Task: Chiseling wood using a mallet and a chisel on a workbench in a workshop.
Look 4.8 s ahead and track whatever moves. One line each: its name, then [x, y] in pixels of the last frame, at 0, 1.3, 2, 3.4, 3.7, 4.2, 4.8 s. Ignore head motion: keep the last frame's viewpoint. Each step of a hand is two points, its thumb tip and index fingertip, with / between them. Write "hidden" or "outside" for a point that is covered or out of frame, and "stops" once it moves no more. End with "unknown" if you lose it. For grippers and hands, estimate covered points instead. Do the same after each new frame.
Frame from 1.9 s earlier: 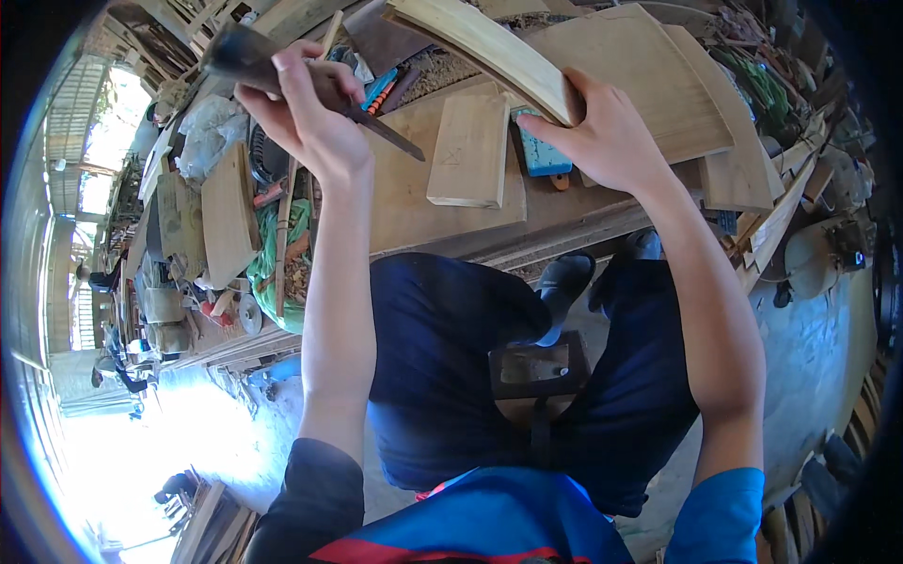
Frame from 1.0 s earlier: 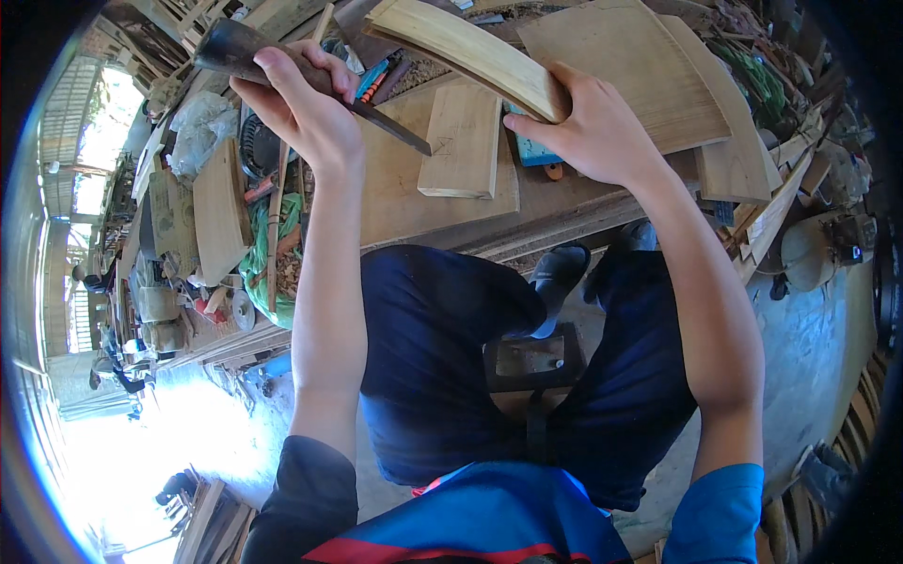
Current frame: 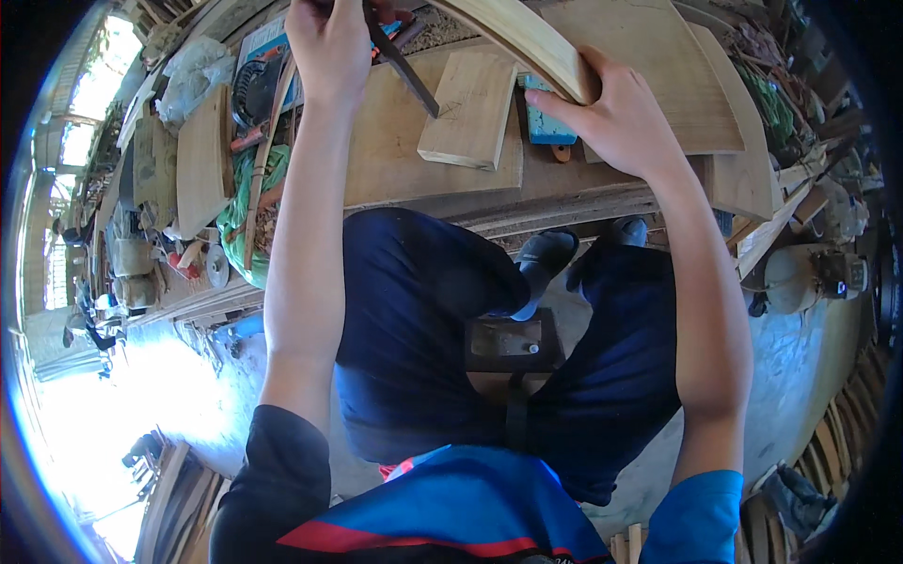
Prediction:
chisel with dark wooden handle: [378, 38] [374, 51] [385, 51] [388, 56] stops
curved pale wooden slats: [519, 34] [518, 39] [516, 40] [526, 44] [527, 44] [527, 43] [542, 38]

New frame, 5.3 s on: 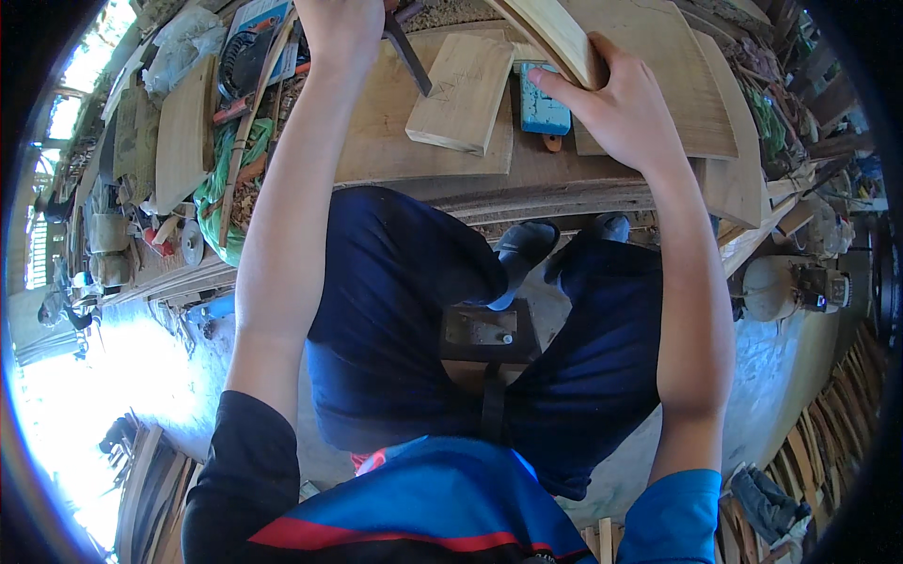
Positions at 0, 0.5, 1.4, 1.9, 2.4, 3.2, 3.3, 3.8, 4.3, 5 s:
chisel with dark wooden handle: [392, 28] [392, 26] outside outside outside outside outside outside outside [397, 23]
curved pale wooden slats: [547, 25] [547, 25] outside hidden hidden hidden hidden hidden outside [608, 12]
right hand: [534, 80]/[573, 50] [534, 80]/[575, 47] [562, 14]/[597, 21] unknown

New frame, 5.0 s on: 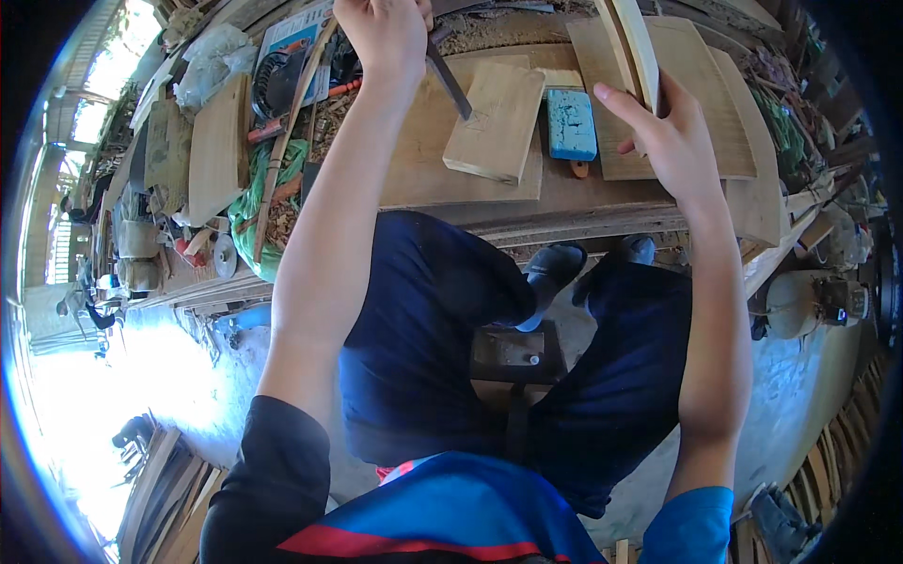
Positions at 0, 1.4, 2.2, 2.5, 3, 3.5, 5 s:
chisel with dark wooden handle: [430, 54] outside outside [366, 11] [366, 44] [393, 13] [354, 27]
curved pale wooden slats: [628, 39] hidden hidden [583, 18] [623, 11] [599, 22] [598, 124]
left hand: outside outside outside outside outside/[353, 6] outside outside/[373, 13]

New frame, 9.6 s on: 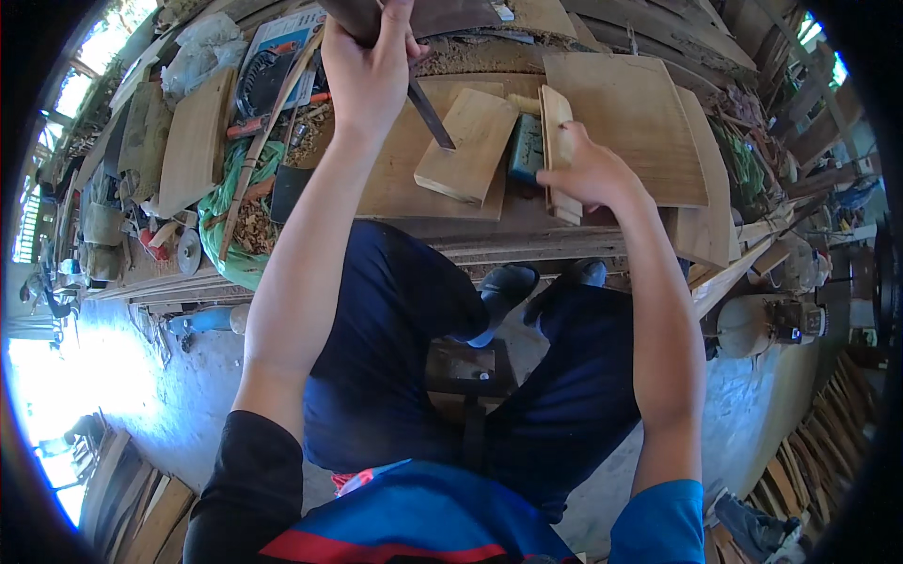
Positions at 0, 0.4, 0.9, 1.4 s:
chisel with dark wooden handle: [392, 59] [417, 70] [437, 45] [452, 94]
curved pale wooden slats: [560, 152] [555, 106] [559, 124] [550, 128]
left hand: outside/[399, 22] outside outside outside
right hand: [541, 176]/[571, 135] [561, 127]/[592, 95] [558, 138]/[583, 107] [550, 143]/[564, 112]

